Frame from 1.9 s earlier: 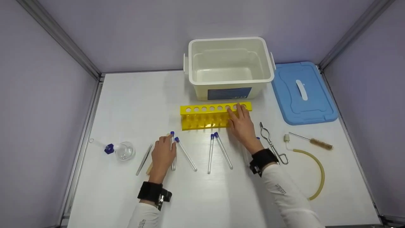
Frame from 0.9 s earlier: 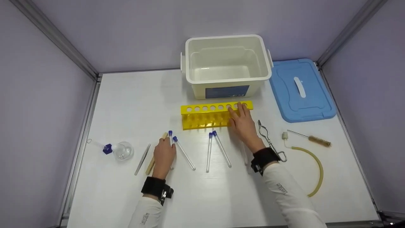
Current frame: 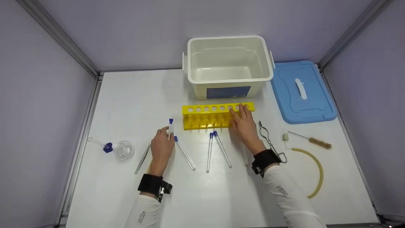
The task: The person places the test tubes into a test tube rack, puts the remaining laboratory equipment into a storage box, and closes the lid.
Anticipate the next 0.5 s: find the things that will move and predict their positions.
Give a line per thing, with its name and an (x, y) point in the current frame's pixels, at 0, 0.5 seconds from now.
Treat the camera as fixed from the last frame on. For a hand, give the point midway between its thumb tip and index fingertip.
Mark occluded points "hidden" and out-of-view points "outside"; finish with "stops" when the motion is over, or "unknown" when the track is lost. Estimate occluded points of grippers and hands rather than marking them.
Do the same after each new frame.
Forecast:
clear test tube with blue cap: (171, 132) (175, 122)
left hand: (172, 130) (177, 119)

